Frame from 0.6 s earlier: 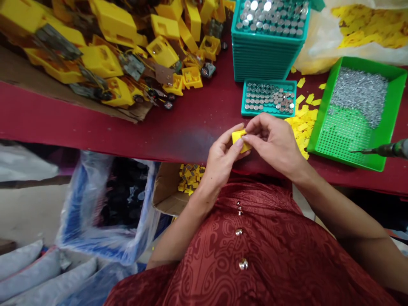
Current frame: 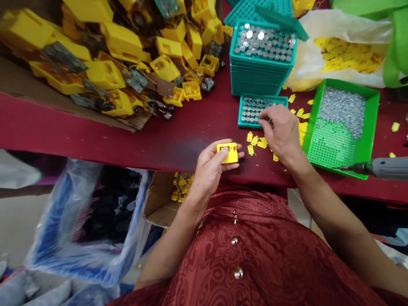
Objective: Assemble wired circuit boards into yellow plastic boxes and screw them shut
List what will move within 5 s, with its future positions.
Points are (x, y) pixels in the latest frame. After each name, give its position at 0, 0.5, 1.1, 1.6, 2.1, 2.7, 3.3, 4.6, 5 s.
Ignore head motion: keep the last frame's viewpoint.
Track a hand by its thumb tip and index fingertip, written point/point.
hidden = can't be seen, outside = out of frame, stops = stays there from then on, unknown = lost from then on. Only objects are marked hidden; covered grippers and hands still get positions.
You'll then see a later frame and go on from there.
yellow plastic box: (228, 153) (233, 149) (237, 147) (247, 156) (248, 161) (239, 161) (235, 156) (227, 153) (227, 151)
small yellow battery cover: hidden hidden hidden hidden hidden hidden hidden (249, 168) (251, 159)
left hand: (233, 145)/(231, 142) (236, 147)/(232, 137) (242, 151)/(237, 138) (249, 162)/(248, 147) (253, 156)/(254, 149) (242, 157)/(241, 150) (241, 155)/(237, 145) (233, 151)/(229, 142) (234, 149)/(228, 141)
right hand: (259, 120)/(258, 119) (254, 130)/(249, 133) (241, 147)/(241, 151) (245, 156)/(256, 153) (263, 146)/(270, 149) (255, 147)/(253, 150) (261, 145)/(258, 147) (255, 167)/(251, 168) (250, 163)/(250, 167)

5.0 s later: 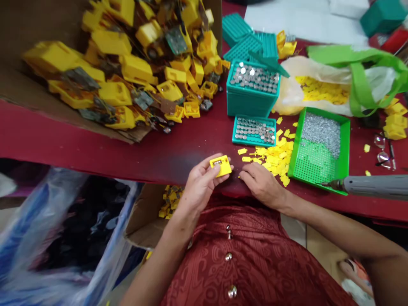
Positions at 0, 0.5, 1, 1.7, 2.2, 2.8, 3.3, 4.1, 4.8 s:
yellow plastic box: (221, 166) (229, 166) (230, 164) (217, 162) (220, 163) (233, 165) (233, 171) (243, 167) (269, 173)
grey electric screwdriver: (373, 184) (373, 184) (373, 184) (373, 184) (373, 184) (373, 184) (373, 184) (373, 184) outside
small yellow battery cover: (244, 173) (246, 161) (246, 162) (245, 158) (245, 156) (235, 160) (232, 165) (243, 163) (269, 170)
left hand: (227, 164)/(222, 156) (234, 166)/(228, 154) (234, 167)/(229, 154) (223, 164)/(215, 152) (222, 164)/(217, 152) (239, 168)/(234, 153) (236, 168)/(234, 160) (254, 171)/(244, 157) (281, 177)/(268, 165)
right hand: (243, 177)/(242, 182) (244, 163)/(250, 160) (249, 162)/(240, 161) (243, 168)/(242, 173) (244, 153)/(240, 155) (237, 163)/(244, 160) (234, 167)/(233, 161) (329, 184)/(312, 186) outside/(407, 146)

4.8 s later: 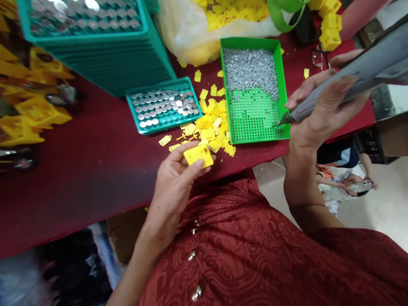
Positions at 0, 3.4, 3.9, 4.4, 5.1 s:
yellow plastic box: (199, 156) (210, 158) (144, 181) (144, 178) hidden
grey electric screwdriver: (351, 78) hidden (229, 162) stops
small yellow battery cover: (197, 153) (209, 154) hidden hidden hidden
left hand: (211, 157)/(199, 145) (212, 159)/(213, 147) (152, 179)/(163, 155) (130, 167)/(143, 162) unknown

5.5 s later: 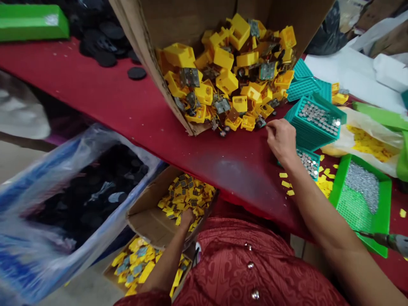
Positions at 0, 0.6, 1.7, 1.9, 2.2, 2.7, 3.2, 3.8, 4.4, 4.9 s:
yellow plastic box: (266, 110) (268, 116) (252, 168) (247, 170) (246, 170) (257, 168) (261, 174) (253, 185) (252, 188) (272, 190)
wired circuit board: (260, 122) (260, 125) (271, 180) (261, 184) (262, 186) (267, 186) (273, 185) (263, 178) (261, 177) (273, 176)
left hand: (203, 212)/(199, 207) (182, 168)/(184, 165) (255, 178)/(258, 158) (247, 179)/(250, 157) (245, 180)/(242, 163) (260, 174)/(261, 163) (264, 172)/(262, 169) (264, 197)/(250, 172) (254, 179)/(253, 182) (274, 193)/(272, 183)
right hand: (269, 128)/(263, 127) (260, 129)/(258, 123) (273, 185)/(266, 171) (266, 189)/(258, 177) (263, 179)/(257, 176) (259, 167)/(253, 168) (278, 165)/(273, 156) (271, 181)/(269, 179) (271, 182)/(266, 183) (278, 193)/(273, 192)

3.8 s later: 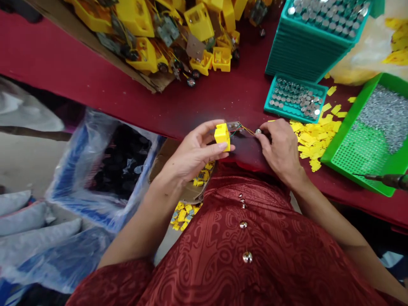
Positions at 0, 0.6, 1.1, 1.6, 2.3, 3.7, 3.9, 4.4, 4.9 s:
yellow plastic box: (222, 137) (224, 141) (250, 140) (255, 143) (249, 142) (254, 143) (252, 141) (262, 156) (252, 162)
wired circuit board: (234, 128) (233, 127) (249, 123) (253, 124) (248, 126) (255, 127) (253, 125) (268, 137) (264, 134)
left hand: (235, 148)/(224, 123) (224, 129)/(228, 135) (252, 143)/(252, 133) (260, 150)/(255, 131) (259, 146)/(245, 133) (256, 144)/(253, 131) (264, 142)/(250, 130) (277, 162)/(263, 143) (267, 170)/(260, 149)
right hand: (259, 133)/(257, 131) (258, 134)/(254, 136) (259, 143)/(255, 143) (259, 148)/(254, 148) (263, 149)/(255, 146) (260, 148)/(255, 144) (273, 144)/(269, 137) (278, 133)/(269, 138) (274, 145)/(262, 129)

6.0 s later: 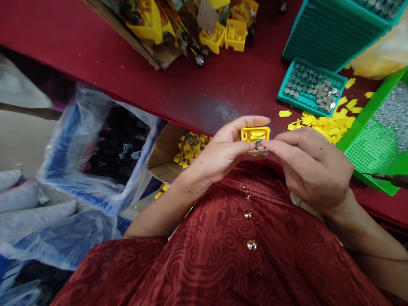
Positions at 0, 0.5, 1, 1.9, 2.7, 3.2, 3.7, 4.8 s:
yellow plastic box: (255, 138) (260, 142) (266, 143) (268, 141) (286, 149) (286, 142) (308, 149) (318, 152)
wired circuit board: (258, 150) (264, 145) (269, 146) (269, 141) (287, 149) (286, 142) (308, 149) (319, 152)
grey electric screwdriver: (399, 180) (399, 180) (399, 180) (399, 180) (399, 180) (399, 180) hidden outside
left hand: (264, 145)/(265, 123) (269, 153)/(265, 127) (277, 155)/(274, 128) (280, 141)/(274, 125) (294, 148)/(289, 136) (296, 142)/(289, 129) (321, 148)/(309, 134) (333, 153)/(317, 139)
right hand: (274, 151)/(256, 152) (274, 143)/(264, 140) (283, 140)/(271, 151) (280, 141)/(274, 141) (297, 143)/(290, 145) (314, 156)/(312, 145) unknown

